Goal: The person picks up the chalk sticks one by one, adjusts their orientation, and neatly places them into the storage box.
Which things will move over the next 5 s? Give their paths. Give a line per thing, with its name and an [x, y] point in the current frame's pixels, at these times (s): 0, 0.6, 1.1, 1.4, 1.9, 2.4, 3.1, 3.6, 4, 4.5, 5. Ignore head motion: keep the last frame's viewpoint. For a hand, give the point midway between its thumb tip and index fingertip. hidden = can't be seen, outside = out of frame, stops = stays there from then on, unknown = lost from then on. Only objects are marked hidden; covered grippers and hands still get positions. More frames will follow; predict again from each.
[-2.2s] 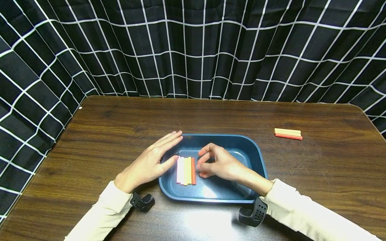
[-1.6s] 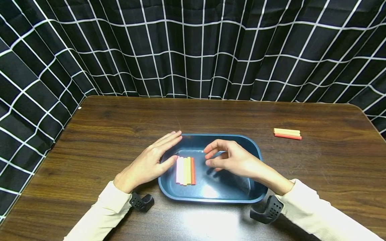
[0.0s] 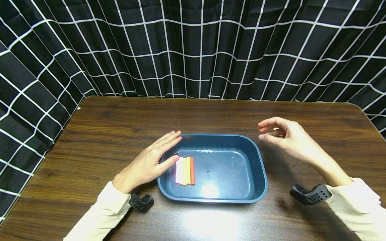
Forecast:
red chalk stick: [288, 136] [288, 136] [288, 136] [288, 136] [287, 136] [288, 139] [288, 139] [285, 141] [279, 142] [272, 139] [263, 140]
right hand: [262, 130] [275, 131] [281, 133] [282, 134] [281, 134] [281, 137] [282, 137] [279, 135] [274, 134] [268, 132] [260, 133]

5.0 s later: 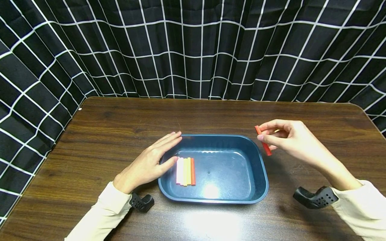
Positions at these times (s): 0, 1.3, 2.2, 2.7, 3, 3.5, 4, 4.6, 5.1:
red chalk stick: [264, 141] [230, 155] [213, 161] [206, 166] [205, 168] [202, 170] [197, 172] stops
right hand: [260, 133] [230, 146] [215, 151] [210, 156] [209, 158] [206, 159] [207, 160] [210, 158] [220, 154]

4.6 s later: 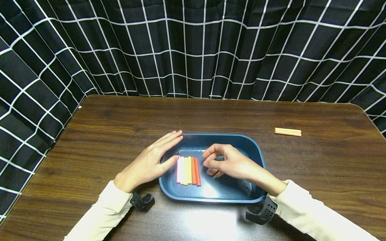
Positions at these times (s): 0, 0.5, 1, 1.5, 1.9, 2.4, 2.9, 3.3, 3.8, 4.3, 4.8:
right hand: [211, 157] [221, 153] [236, 142] [253, 133] [260, 132] [271, 134] [279, 133] [282, 132] [282, 132] [283, 134] [284, 136]

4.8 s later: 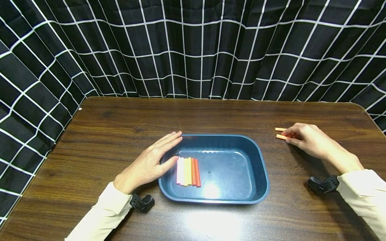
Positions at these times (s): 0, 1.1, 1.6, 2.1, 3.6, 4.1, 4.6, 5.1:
orange chalk stick: [288, 138] [277, 138] [267, 137] [255, 140] [219, 162] [211, 167] [206, 171] [204, 173]
right hand: [284, 136] [274, 133] [265, 132] [256, 135] [223, 154] [216, 159] [212, 162] [211, 160]

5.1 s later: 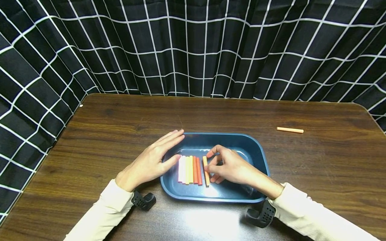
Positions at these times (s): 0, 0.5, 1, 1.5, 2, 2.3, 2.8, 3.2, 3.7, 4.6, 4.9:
right hand: [213, 159] [215, 157] [223, 149] [246, 137] [275, 124] [287, 124] [286, 131] [288, 133] [289, 135] [288, 130] [285, 129]

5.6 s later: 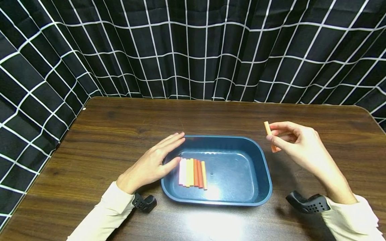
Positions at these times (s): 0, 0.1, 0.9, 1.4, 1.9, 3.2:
orange chalk stick: [270, 137] [266, 138] [235, 154] [223, 164] [218, 170] hidden
right hand: [269, 132] [265, 134] [237, 147] [226, 155] [221, 160] unknown

